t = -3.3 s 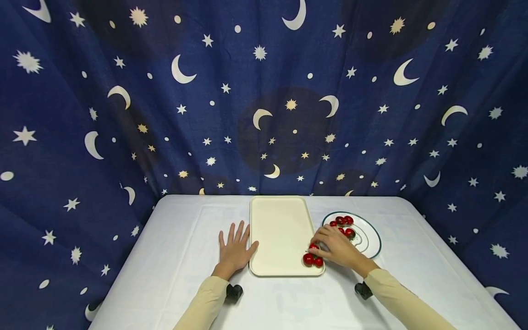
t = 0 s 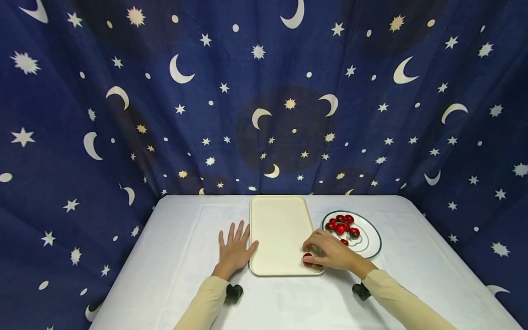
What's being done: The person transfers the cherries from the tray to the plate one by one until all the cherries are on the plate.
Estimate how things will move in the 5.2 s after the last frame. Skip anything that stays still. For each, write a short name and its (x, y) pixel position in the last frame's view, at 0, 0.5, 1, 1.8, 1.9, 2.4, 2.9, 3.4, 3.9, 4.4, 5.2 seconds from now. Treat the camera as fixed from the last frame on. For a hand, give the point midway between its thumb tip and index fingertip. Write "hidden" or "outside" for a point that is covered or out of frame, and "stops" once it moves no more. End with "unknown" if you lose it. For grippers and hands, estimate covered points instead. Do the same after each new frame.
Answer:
red cherry: (308, 259) (308, 258) (308, 254) (314, 237) (316, 235) (329, 229) (333, 229) (334, 230) hidden hidden hidden
right hand: (312, 256) (313, 260) (313, 257) (320, 237) (323, 234) (335, 228) (340, 229) (340, 229) (333, 232) (323, 243) (319, 258)

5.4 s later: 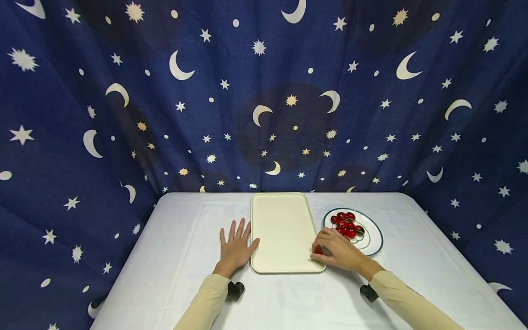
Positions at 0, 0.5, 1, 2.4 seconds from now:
small red cherry: (318, 252) (317, 249) (320, 241) (333, 232)
right hand: (321, 257) (320, 255) (324, 245) (337, 233)

